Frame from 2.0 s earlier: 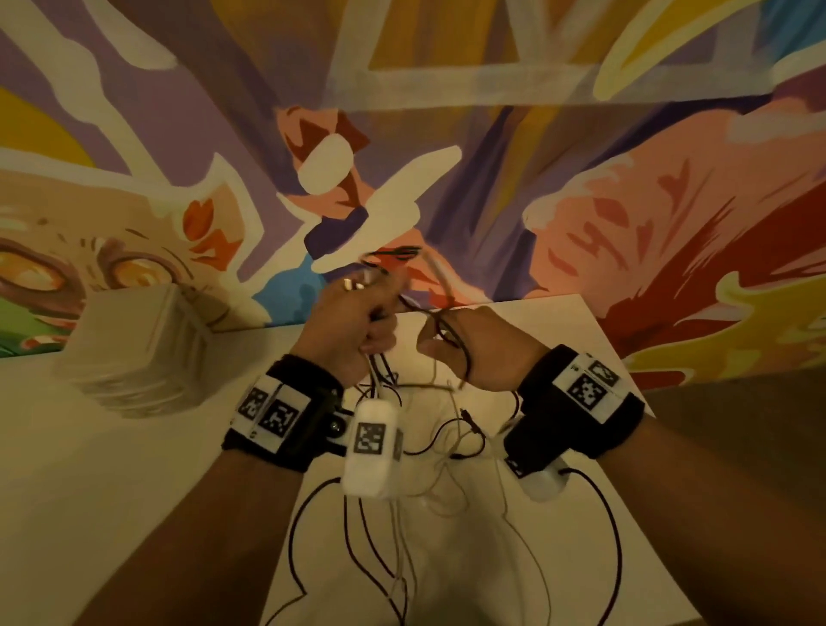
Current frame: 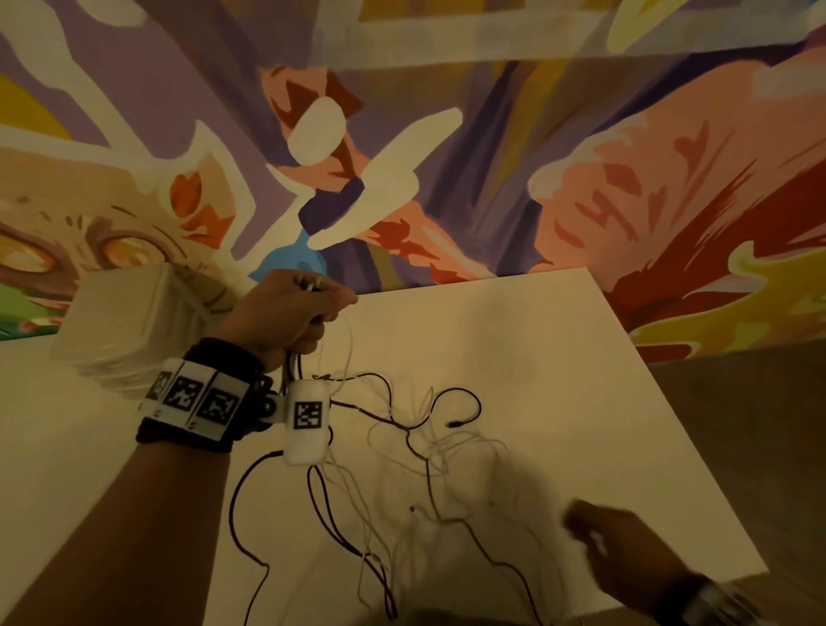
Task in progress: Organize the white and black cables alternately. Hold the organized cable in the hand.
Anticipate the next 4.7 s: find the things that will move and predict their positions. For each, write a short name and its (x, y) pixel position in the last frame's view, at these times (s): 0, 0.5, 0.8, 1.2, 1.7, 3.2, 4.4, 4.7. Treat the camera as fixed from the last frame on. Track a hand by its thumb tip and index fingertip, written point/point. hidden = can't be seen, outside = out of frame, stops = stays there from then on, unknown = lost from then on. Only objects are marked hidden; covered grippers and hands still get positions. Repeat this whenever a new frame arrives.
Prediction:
bundle of black and white cables: (297, 361) (289, 364) (310, 361) (323, 362) (385, 319) (280, 310) (316, 318) (394, 321)
thin white cable: (471, 471) (471, 471) (471, 462) (467, 440) (417, 270) (431, 278) (489, 457) hidden
left hand: (348, 293)/(346, 305) (337, 289)/(335, 300) (346, 284)/(347, 295) (357, 280)/(357, 298) (388, 222)/(394, 241) (253, 194)/(254, 216) (311, 214)/(306, 228) (422, 245)/(404, 256)
right hand: (579, 533)/(542, 523) (455, 528)/(445, 491) (478, 541)/(462, 503) (486, 472)/(480, 470) (428, 276)/(429, 262) (506, 359)/(513, 370) (623, 533)/(639, 474) (403, 355)/(419, 299)

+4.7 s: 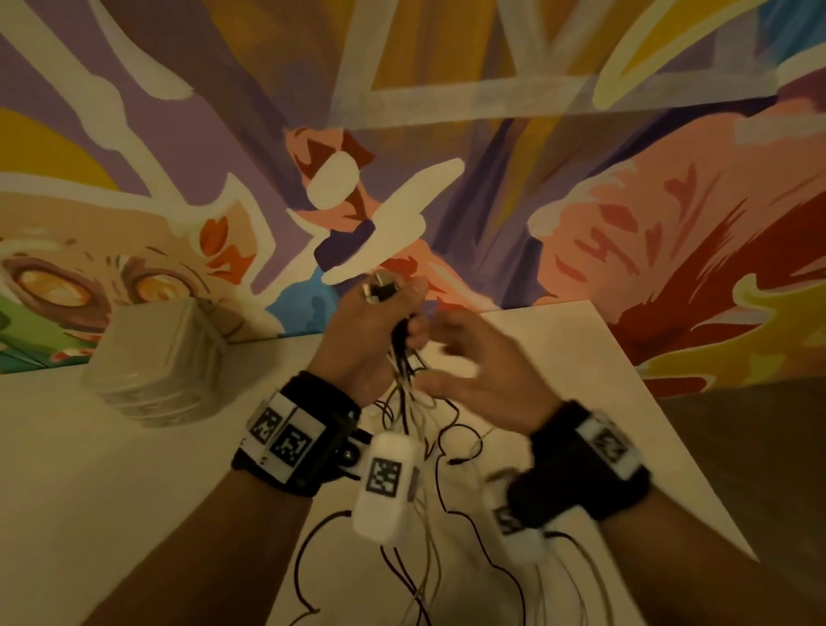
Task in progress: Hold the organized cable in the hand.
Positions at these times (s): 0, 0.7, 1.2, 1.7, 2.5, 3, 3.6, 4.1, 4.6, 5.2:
bundle of black and white cables: (400, 351) (373, 369) (379, 382) (384, 392) (384, 385) (408, 394) (388, 310) (357, 238) (380, 282) (358, 299)
left hand: (425, 283)/(409, 292) (343, 305)/(353, 314) (367, 319)/(369, 326) (367, 326)/(376, 324) (370, 345)/(376, 348) (432, 425)/(420, 374) (365, 306)/(368, 348) (307, 239)/(339, 273) (375, 320)/(409, 310) (393, 285)/(411, 278)
right hand: (407, 381)/(423, 330) (378, 400)/(411, 414) (370, 414)/(399, 430) (380, 424)/(402, 436) (419, 398)/(414, 382) (407, 398)/(406, 398) (413, 337)/(415, 328) (385, 259)/(397, 266) (413, 272)/(415, 272) (386, 319)/(383, 314)

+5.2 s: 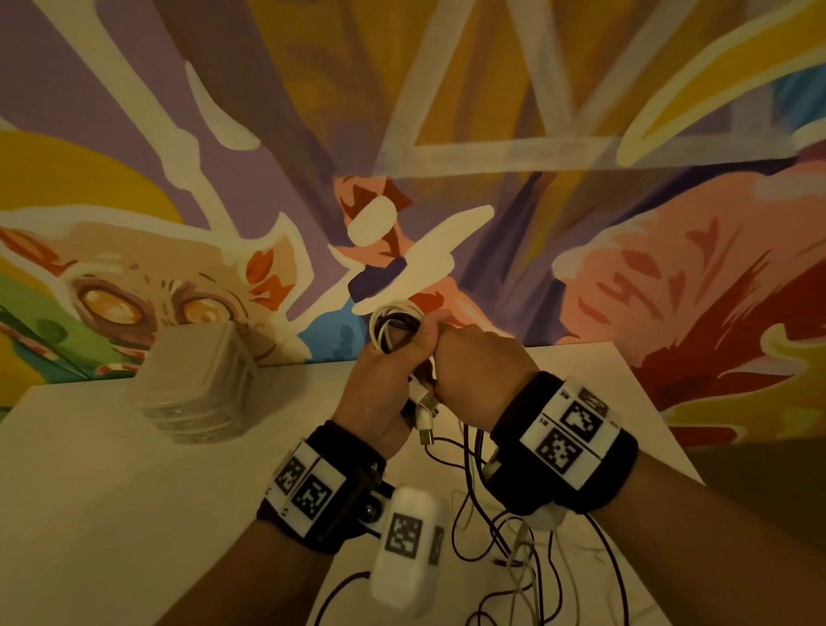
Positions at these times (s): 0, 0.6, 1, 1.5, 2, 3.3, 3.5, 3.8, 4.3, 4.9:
bundle of black and white cables: (400, 333) (364, 346) (352, 347) (398, 362) (394, 365) (398, 385) (390, 381) (382, 385) (343, 288) (353, 326)
left hand: (436, 323)/(448, 316) (358, 313)/(369, 322) (343, 306)/(349, 311) (374, 317)/(414, 338) (416, 392)/(422, 371) (426, 371)/(427, 365) (403, 358)/(413, 364) (389, 354)/(395, 361) (338, 249)/(341, 259) (354, 290)/(358, 295)
right hand: (424, 353)/(421, 348) (433, 392)/(443, 403) (420, 391)/(425, 369) (406, 347)/(399, 322) (389, 326)/(382, 303) (410, 404)/(413, 380) (411, 410)/(413, 393) (410, 431)/(415, 446) (443, 331)/(465, 338) (403, 384)/(415, 370)

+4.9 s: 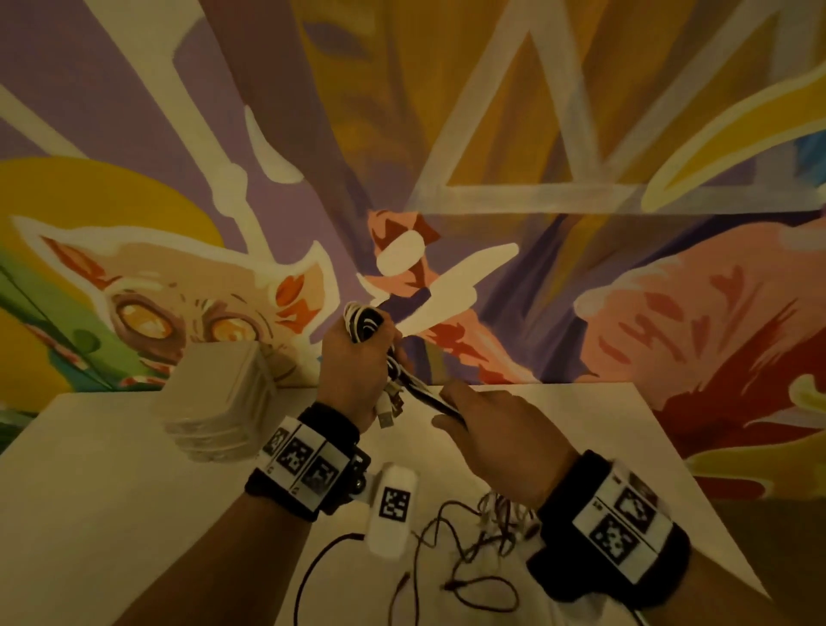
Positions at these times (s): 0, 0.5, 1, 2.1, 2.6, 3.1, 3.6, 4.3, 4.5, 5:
bundle of black and white cables: (385, 355) (373, 366) (378, 390) (390, 396) (402, 397) (389, 387) (370, 395) (386, 414) (378, 408) (360, 382)
left hand: (387, 320)/(391, 325) (378, 339)/(374, 326) (392, 359)/(391, 360) (407, 426)/(425, 406) (427, 406)/(435, 368) (422, 371)/(415, 357) (395, 366)/(389, 354) (418, 410)/(428, 377) (419, 394)/(413, 391) (384, 367)/(364, 333)
right hand: (431, 416)/(442, 402) (392, 444)/(407, 424) (412, 445)/(403, 416) (416, 393)/(417, 361) (447, 406)/(437, 390) (425, 434)/(425, 442) (391, 481)/(397, 466) (403, 454)/(415, 470) (409, 454)/(414, 481) (432, 489)/(431, 477)

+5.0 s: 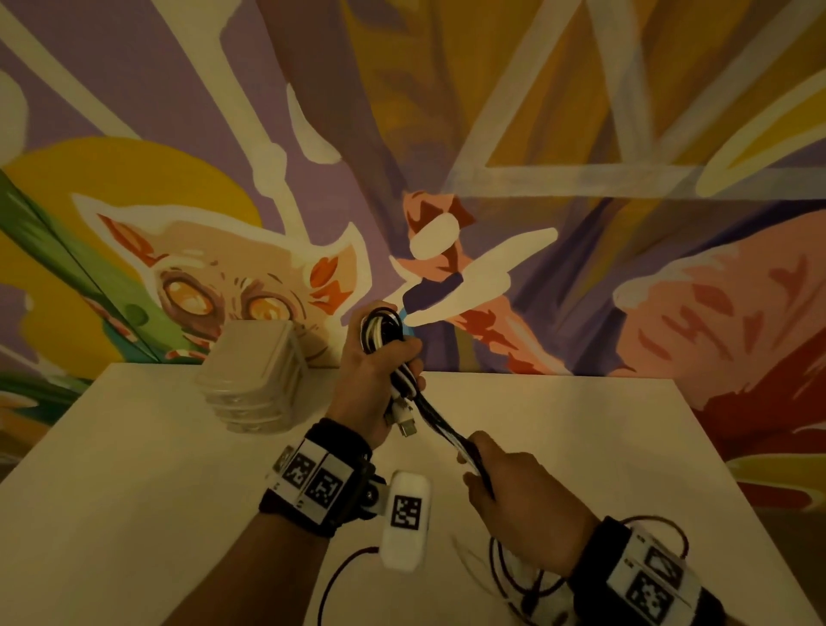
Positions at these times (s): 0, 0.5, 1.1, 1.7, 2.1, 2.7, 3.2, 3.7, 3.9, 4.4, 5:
bundle of black and white cables: (394, 361) (409, 370) (456, 423) (428, 423) (440, 421) (456, 423) (440, 404) (440, 403) (434, 403) (391, 351) (359, 322)
left hand: (418, 347)/(399, 313) (441, 351)/(420, 334) (493, 430)/(488, 370) (455, 449)/(470, 413) (461, 444)/(480, 417) (475, 451)/(504, 419) (461, 425)/(478, 380) (456, 420)/(491, 370) (456, 405)/(478, 363) (411, 354)/(414, 313) (376, 316)/(378, 289)
right hand: (462, 470)/(461, 459) (510, 496)/(477, 462) (452, 406)/(454, 381) (467, 376)/(452, 370) (480, 384)/(474, 360) (478, 402)/(472, 380) (486, 416)/(490, 406) (460, 431)/(472, 425) (465, 434)/(466, 409) (471, 440)/(484, 378) (555, 423)/(563, 366)

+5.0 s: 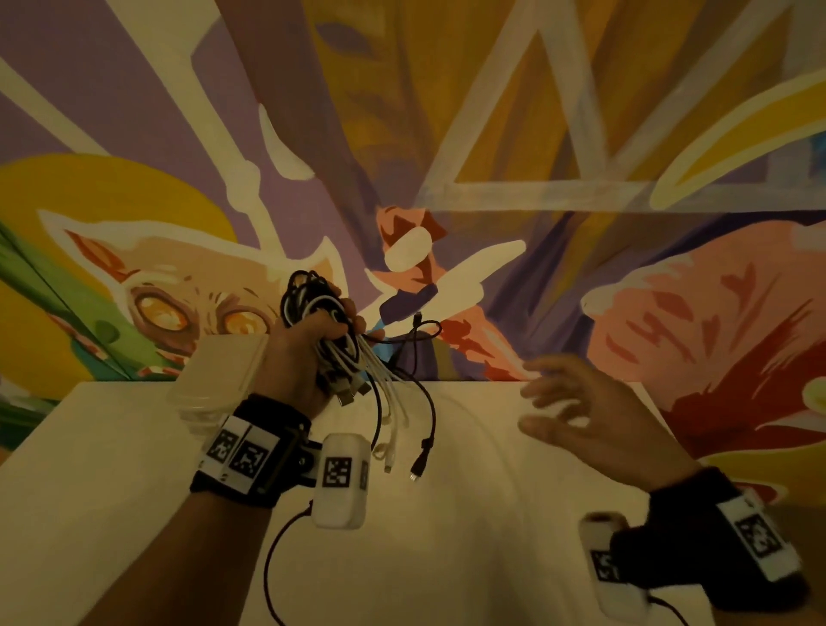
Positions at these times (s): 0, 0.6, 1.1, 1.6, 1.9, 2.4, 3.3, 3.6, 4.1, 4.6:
bundle of black and white cables: (329, 336) (370, 362) (350, 352) (383, 378) (394, 405) (400, 414) (398, 411) (393, 416) stops
left hand: (346, 329)/(347, 302) (385, 355)/(387, 320) (367, 340)/(357, 326) (411, 352)/(407, 328) (422, 405)/(429, 368) (428, 424)/(444, 395) (419, 400)/(436, 394) (414, 392)/(438, 399) (413, 396)/(435, 389) (408, 396)/(429, 381)
right hand: (516, 427)/(526, 372) (378, 414)/(386, 361) (420, 438)/(412, 407) (401, 421)/(390, 415) (396, 396)/(398, 355) (406, 375)/(409, 347) (402, 366)/(399, 355) (401, 375)/(392, 374) (398, 377)/(384, 362) (400, 357)/(392, 360)

